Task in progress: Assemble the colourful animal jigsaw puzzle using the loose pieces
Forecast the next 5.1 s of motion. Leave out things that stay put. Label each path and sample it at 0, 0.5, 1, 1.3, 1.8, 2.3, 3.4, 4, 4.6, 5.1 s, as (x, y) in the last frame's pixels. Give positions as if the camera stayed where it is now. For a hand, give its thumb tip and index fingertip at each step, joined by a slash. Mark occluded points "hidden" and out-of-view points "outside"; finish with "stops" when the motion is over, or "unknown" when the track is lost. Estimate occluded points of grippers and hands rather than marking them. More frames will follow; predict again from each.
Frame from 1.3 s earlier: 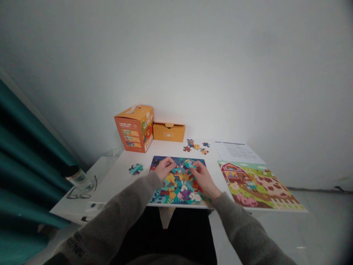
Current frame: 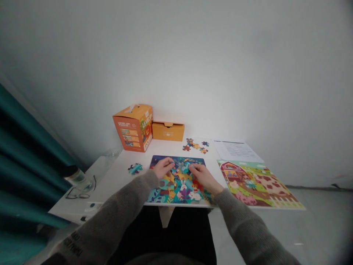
teal puzzle piece: (187, 168) (200, 162) (187, 164) (171, 156) stops
brown puzzle piece: (186, 148) (186, 148) (186, 148) (186, 148) (185, 147) hidden (174, 157) (162, 153) (160, 157) (161, 158)
left hand: (177, 165)/(173, 166) (177, 167)/(178, 166) (164, 159)/(165, 158) (161, 154)/(163, 153) (159, 155)/(161, 155) (165, 155)/(167, 155) (171, 155)/(169, 154) (160, 151)/(157, 153) (157, 154)/(156, 155) (157, 155)/(157, 156)
right hand: (189, 167)/(192, 175) (202, 164)/(200, 160) (190, 167)/(186, 162) (175, 158)/(172, 151) (185, 151)/(183, 148) unknown

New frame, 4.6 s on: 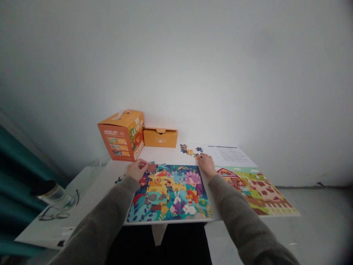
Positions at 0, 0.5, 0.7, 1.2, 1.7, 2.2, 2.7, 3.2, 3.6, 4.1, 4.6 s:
orange and green puzzle piece: (198, 157) (198, 158) (195, 158) (161, 163) stops
dark blue puzzle piece: (199, 149) (199, 149) (199, 149) (199, 149) (198, 149) (196, 155) (197, 157) (196, 157) (198, 157) (176, 167) (170, 173)
left hand: (148, 164)/(147, 165) (148, 165)/(148, 166) (148, 165)/(148, 165) (147, 165)/(147, 165) (146, 165)/(147, 165) (148, 164)/(150, 164) (148, 164)/(151, 165) (148, 165)/(151, 165) (149, 165)/(151, 165) (156, 171)/(157, 166) (167, 183)/(169, 169)
right hand: (200, 159)/(200, 154) (199, 158)/(199, 156) (198, 155)/(197, 157) (167, 158)/(166, 159) (199, 153)/(198, 149) (196, 157)/(198, 154) (197, 159)/(198, 157) (196, 160)/(199, 157) (199, 155)/(201, 156) (183, 166)/(180, 161) (177, 173)/(173, 168)

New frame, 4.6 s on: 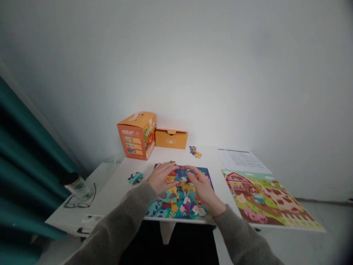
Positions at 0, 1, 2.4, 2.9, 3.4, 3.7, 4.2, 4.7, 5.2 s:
dark blue puzzle piece: (182, 173) (180, 178) (182, 181) (205, 184) (210, 193) (211, 193) (210, 192) (208, 190) (216, 177)
left hand: (178, 182)/(180, 169) (175, 187)/(176, 173) (176, 188)/(179, 175) (192, 197)/(191, 185) (202, 206)/(199, 194) (202, 205)/(200, 193) (202, 205)/(200, 193) (202, 201)/(202, 187) (193, 182)/(198, 174)
right hand: (188, 173)/(184, 168) (186, 182)/(185, 181) (189, 185)/(188, 185) (215, 187)/(208, 184) (216, 198)/(211, 196) (216, 197)/(211, 196) (216, 197)/(211, 196) (218, 192)/(211, 188) (219, 179)/(220, 178)

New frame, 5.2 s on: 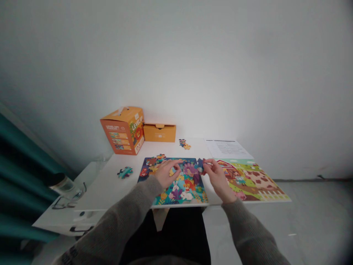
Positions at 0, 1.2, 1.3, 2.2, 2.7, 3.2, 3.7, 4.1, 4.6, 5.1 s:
dark blue puzzle piece: (200, 163) (192, 177) (192, 177) (150, 151) (162, 151) stops
left hand: (179, 170)/(183, 162) (191, 184)/(190, 172) (189, 184)/(190, 172) (149, 156)/(148, 152) (161, 154)/(158, 151) stops
right hand: (202, 165)/(203, 164) (197, 179)/(199, 188) (198, 178)/(199, 188) (194, 163)/(192, 165) (193, 155)/(190, 155) (186, 149)/(186, 148) (183, 150)/(185, 148) (189, 142)/(186, 143) (189, 145)/(188, 140) (188, 149)/(185, 144)

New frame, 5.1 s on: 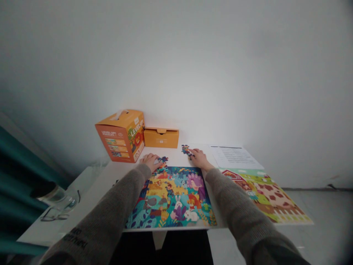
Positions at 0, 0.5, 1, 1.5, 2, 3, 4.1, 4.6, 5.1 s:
teal puzzle piece: hidden hidden hidden hidden (168, 160) (165, 162) (179, 174) (181, 176) (181, 177)
dark blue puzzle piece: (164, 159) (164, 159) (174, 159) (188, 159) stops
yellow and blue puzzle piece: (189, 154) (180, 156) stops
left hand: (162, 163)/(159, 160) (162, 163)/(160, 158) (166, 164)/(168, 153) (161, 171)/(159, 165) (163, 165)/(166, 155) (161, 165)/(165, 156) (179, 177)/(179, 173) stops
right hand: (191, 157)/(189, 151) (189, 158)/(184, 154) (177, 158)/(177, 161) (191, 155)/(190, 151) (171, 159)/(172, 164) (169, 162)/(170, 167) (201, 168)/(197, 168) stops

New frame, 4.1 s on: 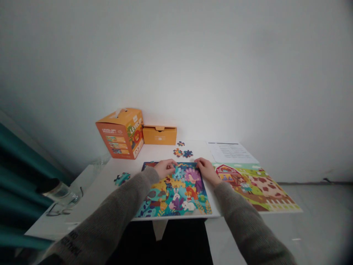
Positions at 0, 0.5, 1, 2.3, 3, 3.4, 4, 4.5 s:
teal puzzle piece: (177, 169) (179, 170) (179, 172) (180, 179) (182, 182) stops
left hand: (177, 171)/(177, 168) (176, 171)/(179, 168) (175, 172)/(178, 170) (179, 187)/(181, 179) stops
right hand: (198, 163)/(194, 163) (197, 164)/(193, 165) (197, 165)/(193, 165) (197, 165)/(193, 165) (197, 168)/(193, 167) (191, 189)/(186, 183) stops

